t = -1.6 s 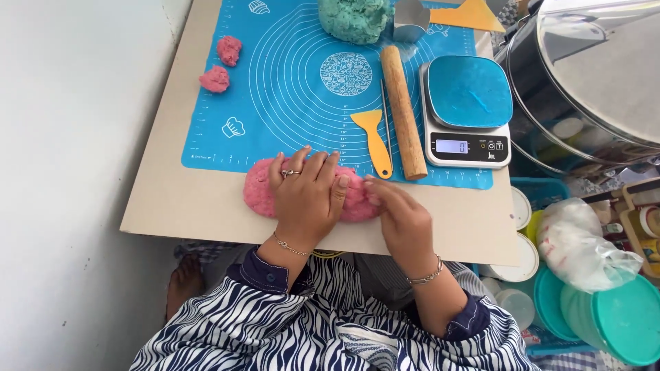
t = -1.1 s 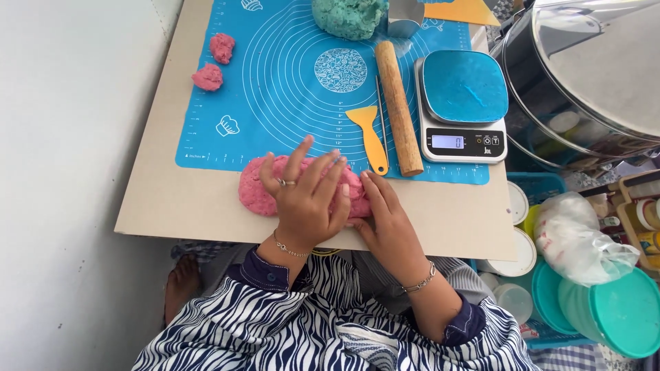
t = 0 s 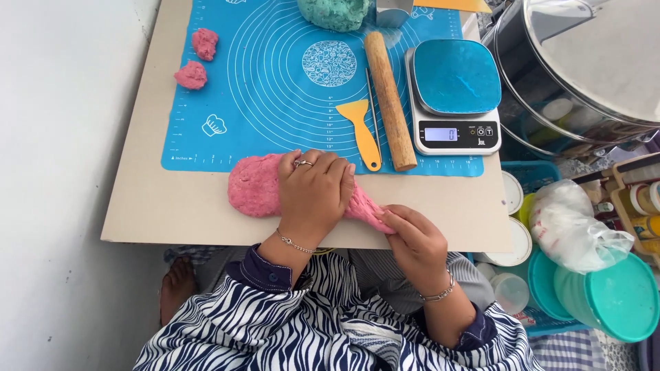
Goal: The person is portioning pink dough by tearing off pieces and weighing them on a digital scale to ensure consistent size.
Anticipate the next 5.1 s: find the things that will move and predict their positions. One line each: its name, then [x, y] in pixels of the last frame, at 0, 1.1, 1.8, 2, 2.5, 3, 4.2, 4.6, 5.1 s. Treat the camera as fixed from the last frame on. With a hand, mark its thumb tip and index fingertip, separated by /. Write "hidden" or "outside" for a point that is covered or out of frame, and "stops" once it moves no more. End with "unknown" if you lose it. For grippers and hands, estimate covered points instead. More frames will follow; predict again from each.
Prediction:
pink dough portion: [390, 222] [504, 217] [470, 73] [463, 85] stops
small pink dough piece: hidden hidden hidden hidden hidden hidden [386, 216] [495, 208] [516, 107]
left hand: [353, 169]/[346, 169] [348, 166]/[342, 171] [361, 157]/[358, 156] [362, 160]/[361, 160] [356, 170]/[356, 161] [347, 168]/[354, 161] [352, 169]/[357, 165] [348, 168]/[349, 173] [373, 173]/[380, 167]
right hand: [385, 222]/[377, 213] [495, 221]/[505, 207] [472, 79]/[481, 54] [459, 97]/[473, 62] [366, 175]/[378, 178] [356, 235]/[357, 181] [385, 224]/[382, 215] [484, 212]/[489, 206] [514, 108]/[515, 89]

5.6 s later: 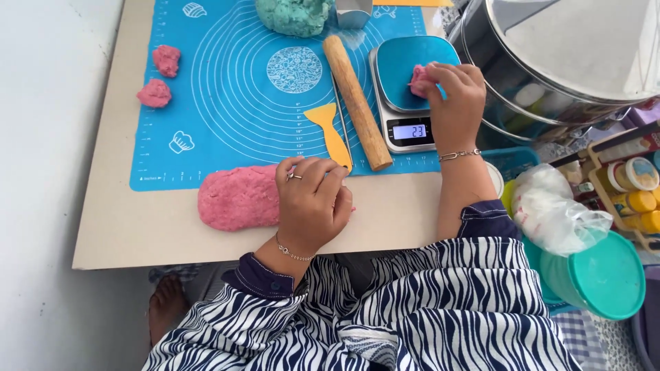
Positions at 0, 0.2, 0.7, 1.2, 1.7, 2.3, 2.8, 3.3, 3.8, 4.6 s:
left hand: [338, 183]/[345, 175] [333, 180]/[341, 175] [326, 181]/[335, 171] [317, 174]/[321, 168] [323, 174]/[320, 172] [324, 174]/[320, 174] [325, 172]/[319, 174] [323, 170]/[317, 182] [323, 168]/[321, 168] [383, 156]/[373, 153]
right hand: [420, 76]/[425, 72] [444, 73]/[422, 69] [433, 139]/[413, 143] [331, 243]/[340, 195] [329, 225]/[340, 200] [327, 217]/[340, 191] [342, 206]/[346, 198] [349, 179]/[358, 182] [412, 106]/[416, 110] [446, 77]/[441, 60]

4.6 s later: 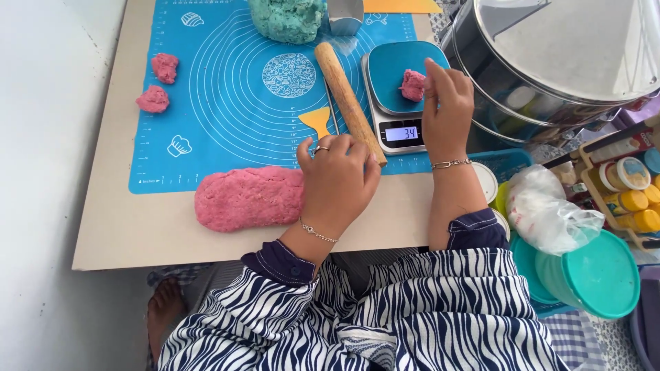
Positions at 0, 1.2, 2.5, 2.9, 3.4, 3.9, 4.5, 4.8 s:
left hand: [371, 157]/[362, 154] [369, 172]/[368, 161] [308, 174]/[303, 174] [308, 175]/[305, 176] [306, 174]/[304, 175] [307, 172]/[304, 174] [325, 162]/[319, 150] [340, 150]/[337, 139]
right hand: [431, 80]/[426, 64] [462, 92]/[453, 91] [328, 221]/[326, 191] [342, 215]/[341, 208] [380, 231]/[379, 228] [336, 248]/[332, 248] [450, 108]/[454, 100] [436, 83]/[427, 75]

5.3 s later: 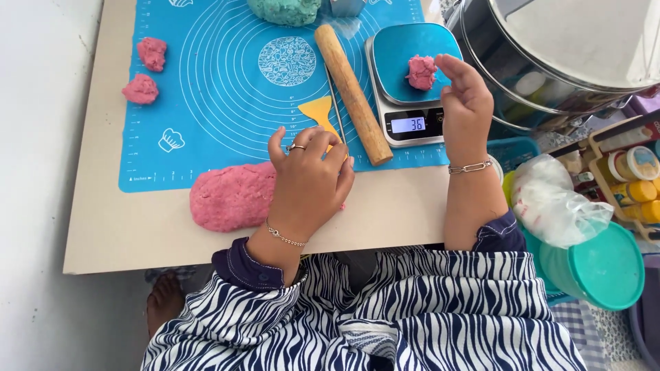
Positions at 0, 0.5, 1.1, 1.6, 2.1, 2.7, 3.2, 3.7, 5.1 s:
left hand: [348, 159]/[342, 156] [356, 169]/[358, 159] [357, 169]/[356, 165] [334, 152]/[338, 144] [335, 173]/[325, 177] [333, 170]/[324, 179] [335, 172]/[322, 181] [333, 171]/[322, 180] [337, 178]/[324, 178]
right hand: [447, 91]/[442, 60] [487, 75]/[481, 80] [466, 78]/[463, 82] [365, 193]/[357, 186] [332, 207]/[338, 194] [340, 205]/[339, 199] stops

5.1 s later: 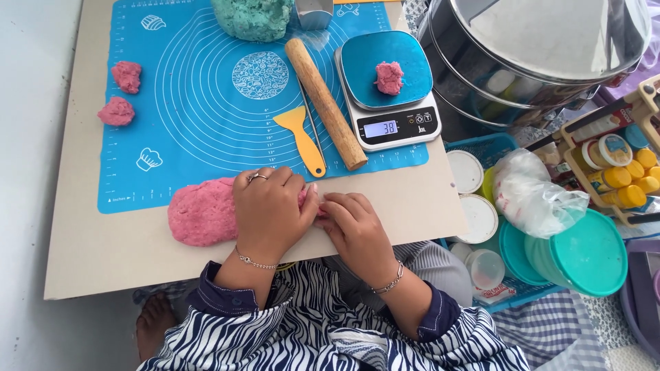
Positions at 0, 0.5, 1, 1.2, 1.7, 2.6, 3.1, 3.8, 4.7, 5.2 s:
left hand: [312, 187]/[300, 188] [313, 187]/[301, 189] [312, 191]/[301, 191] [312, 190]/[300, 191] [311, 189]/[300, 189] [312, 190]/[300, 193] [312, 189]/[300, 191] [311, 190]/[299, 192] [309, 186]/[296, 195] [333, 174]/[333, 165]
right hand: [318, 217]/[318, 205] [327, 217]/[323, 214] [336, 228]/[333, 230] [355, 231]/[352, 232] [313, 223]/[318, 206] [330, 216]/[331, 212] [339, 206]/[340, 204] [346, 202]/[346, 196] [394, 68]/[393, 65] [393, 75]/[394, 74]

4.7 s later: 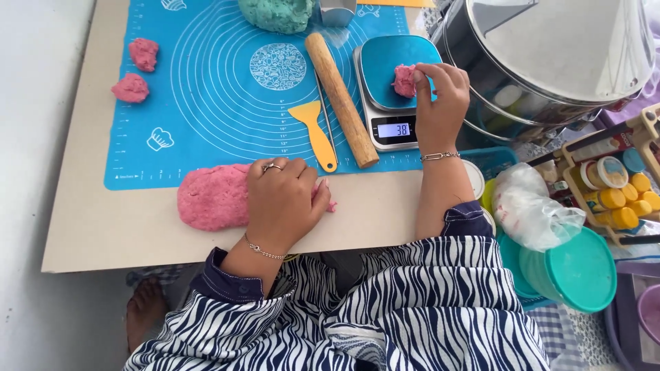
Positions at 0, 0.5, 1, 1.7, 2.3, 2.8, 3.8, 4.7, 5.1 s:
pink dough portion: [405, 81] [405, 81] [405, 81] [405, 81] [405, 81] [405, 81] [405, 81] [469, 69] [349, 119]
left hand: [324, 179]/[310, 187] [353, 167]/[354, 159] [342, 170]/[343, 167] [316, 180]/[307, 180] [313, 183]/[307, 176] [316, 182]/[309, 179] [316, 182]/[308, 179] [314, 181]/[307, 179] [316, 186]/[295, 147]
right hand: [417, 71]/[415, 68] [413, 78]/[414, 77] [466, 75]/[460, 53] [489, 86]/[466, 90] [480, 96]/[494, 83] [408, 75]/[418, 50] [447, 61]/[446, 42] [480, 63]/[481, 61] [356, 109]/[356, 101]

